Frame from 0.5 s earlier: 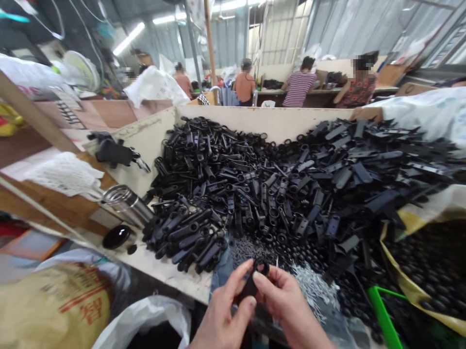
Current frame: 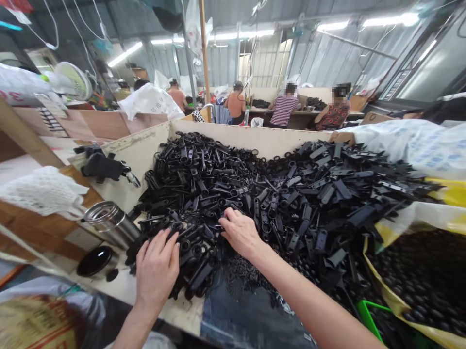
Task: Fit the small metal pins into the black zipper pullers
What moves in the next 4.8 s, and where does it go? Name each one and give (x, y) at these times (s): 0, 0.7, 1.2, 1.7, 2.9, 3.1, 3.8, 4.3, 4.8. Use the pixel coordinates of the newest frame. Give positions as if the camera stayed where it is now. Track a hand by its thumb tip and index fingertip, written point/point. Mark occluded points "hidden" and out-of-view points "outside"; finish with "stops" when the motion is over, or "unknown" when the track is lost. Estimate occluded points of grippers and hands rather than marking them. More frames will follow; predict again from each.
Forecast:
black zipper puller with ring end: hidden (245, 303) (245, 315) (253, 332) outside (260, 344) (264, 348) outside outside
thin metal pick tool: (271, 295) (264, 309) (263, 241) hidden hidden outside outside outside hidden
small black plastic ring insert: hidden hidden hidden (259, 304) (264, 331) (263, 333) (265, 341) (266, 348) hidden
left hand: (176, 244)/(178, 232) (247, 279)/(247, 284) (255, 291)/(254, 294) (255, 307)/(256, 301) (256, 336)/(261, 325) (264, 343)/(263, 325) (268, 346)/(276, 340) outside/(277, 343) (266, 348)/(272, 342)
right hand: (223, 230)/(220, 229) (271, 320)/(265, 319) (260, 246)/(260, 239) (263, 315)/(259, 302) (273, 343)/(260, 319) outside/(260, 321) outside/(262, 331) outside/(266, 337) outside/(261, 335)

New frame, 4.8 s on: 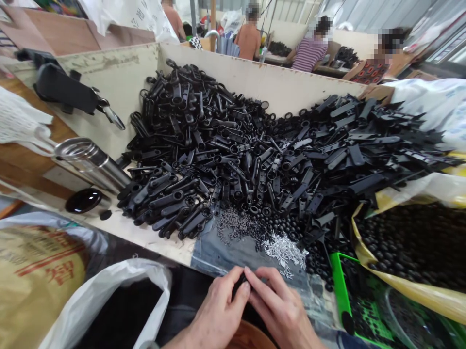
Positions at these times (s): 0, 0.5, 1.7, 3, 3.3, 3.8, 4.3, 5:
black zipper puller with ring end: (240, 284) (236, 264) (229, 282) (220, 242) (219, 246) (224, 253) (227, 255) (233, 255)
thin metal pick tool: hidden hidden hidden (246, 235) (248, 236) (253, 254) (256, 258) (257, 260)
left hand: (247, 277)/(251, 273) (236, 267)/(239, 242) (243, 267)/(236, 261) (233, 239)/(232, 243) (239, 241)/(230, 249) (245, 252)/(237, 260) (248, 254)/(241, 261) (251, 257)/(245, 264)
right hand: (255, 292)/(244, 269) (247, 252)/(238, 251) (242, 263)/(231, 253) (245, 237)/(240, 241) (245, 235)/(239, 240) (245, 250)/(239, 258) (249, 254)/(242, 261) (251, 257)/(245, 260)

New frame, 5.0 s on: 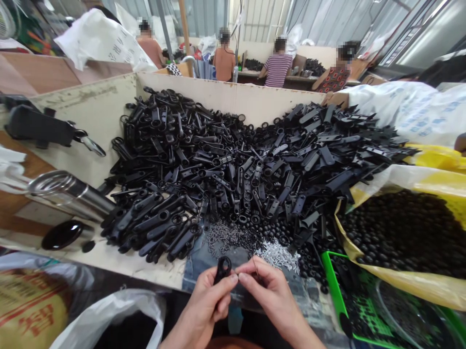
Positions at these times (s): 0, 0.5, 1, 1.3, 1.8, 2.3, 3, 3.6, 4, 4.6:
black zipper puller with ring end: (222, 272) (231, 274) (232, 275) (236, 282) (235, 282) (232, 278) (229, 274) (229, 274) (227, 273) (230, 276)
thin metal pick tool: (247, 273) (251, 275) (255, 276) (258, 275) (250, 279) hidden hidden hidden hidden hidden
left hand: (239, 272)/(235, 280) (248, 266)/(243, 277) (247, 270)/(233, 282) (250, 273)/(245, 281) (244, 291)/(241, 278) (240, 279)/(242, 283) (238, 272)/(237, 278) (236, 272)/(235, 282) (236, 271)/(235, 276) (235, 276)/(239, 277)
right hand: (239, 272)/(235, 275) (250, 273)/(244, 275) (250, 275)/(245, 277) (253, 275)/(250, 278) (244, 280)/(240, 279) (245, 284)/(234, 284) (257, 290)/(236, 275) (250, 284)/(233, 278) (247, 284)/(231, 274) (246, 296)/(235, 288)

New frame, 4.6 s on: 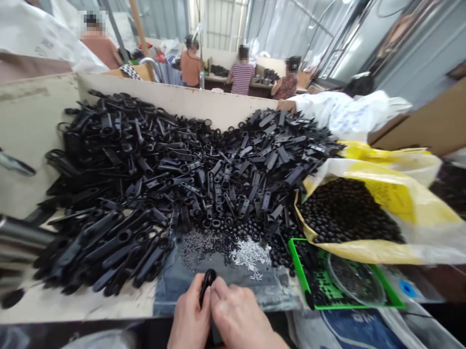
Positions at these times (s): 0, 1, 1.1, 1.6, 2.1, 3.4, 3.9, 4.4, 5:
black zipper puller with ring end: (207, 286) (205, 276) (205, 276) (203, 269) (198, 272) (203, 277) (212, 294) (214, 285) (211, 282)
flat black plastic lever piece: hidden hidden hidden hidden (223, 280) (213, 288) hidden hidden hidden
left hand: (211, 285)/(216, 285) (207, 268)/(215, 255) (207, 270)/(214, 255) (210, 257)/(208, 249) (211, 267)/(207, 252) (210, 274)/(215, 267) (214, 302)/(203, 266) (218, 297)/(216, 293) (213, 298)/(214, 298)
right hand: (223, 303)/(213, 297) (245, 207)/(240, 205) (243, 210)/(237, 207) (245, 201)/(243, 202) (224, 283)/(216, 272) (214, 275)/(216, 283) (205, 302)/(204, 265) (209, 292)/(209, 273) (204, 288)/(208, 288)

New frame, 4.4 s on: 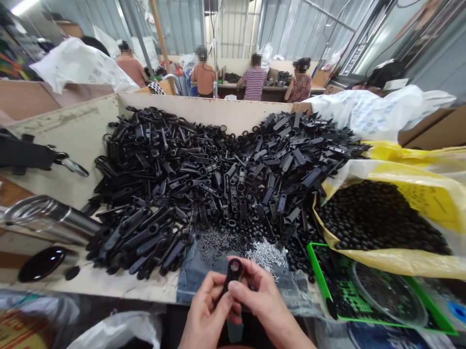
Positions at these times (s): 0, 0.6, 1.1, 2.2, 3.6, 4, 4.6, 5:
black zipper puller with ring end: (232, 278) (229, 275) (239, 276) (195, 268) hidden hidden hidden hidden
black zipper puller with ring end: hidden hidden hidden hidden hidden hidden (185, 211) (184, 280)
left hand: (237, 288)/(233, 286) (231, 289)/(232, 291) (239, 290)/(232, 287) (198, 277)/(195, 247) (173, 200)/(170, 195) (172, 187)/(168, 188) (166, 198)/(164, 203) (189, 238)/(189, 254)
right hand: (227, 282)/(227, 267) (223, 279)/(226, 281) (235, 279)/(244, 293) (209, 276)/(209, 256) unknown

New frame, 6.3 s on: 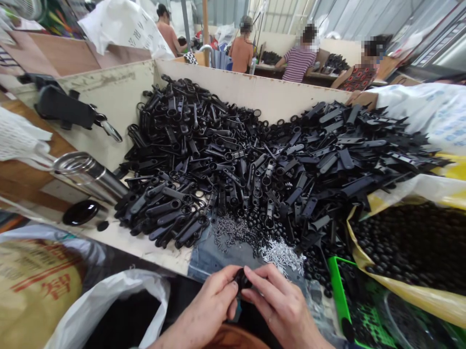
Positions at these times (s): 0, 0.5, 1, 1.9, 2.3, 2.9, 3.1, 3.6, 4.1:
black zipper puller with ring end: (239, 284) (237, 284) (218, 276) (217, 282) (217, 282) (225, 252) (226, 252) (216, 252) (219, 258)
thin metal pick tool: hidden hidden (279, 290) (246, 268) (245, 270) (254, 249) hidden hidden hidden
small black plastic ring insert: (243, 278) (243, 276) (224, 270) hidden hidden hidden hidden hidden hidden
left hand: (237, 282)/(246, 273) (244, 282)/(246, 271) (230, 273)/(233, 264) (228, 289)/(213, 270) (228, 288)/(217, 275) (221, 254)/(224, 253) (222, 253)/(224, 250) (235, 250)/(229, 258) (240, 255)/(232, 264)
right hand: (252, 287)/(242, 271) (253, 287)/(245, 271) (245, 290)/(240, 267) (225, 269)/(218, 273) (224, 277)/(217, 267) (250, 246)/(245, 250) (244, 241)/(239, 245) (245, 247)/(241, 252) (242, 255)/(239, 262)

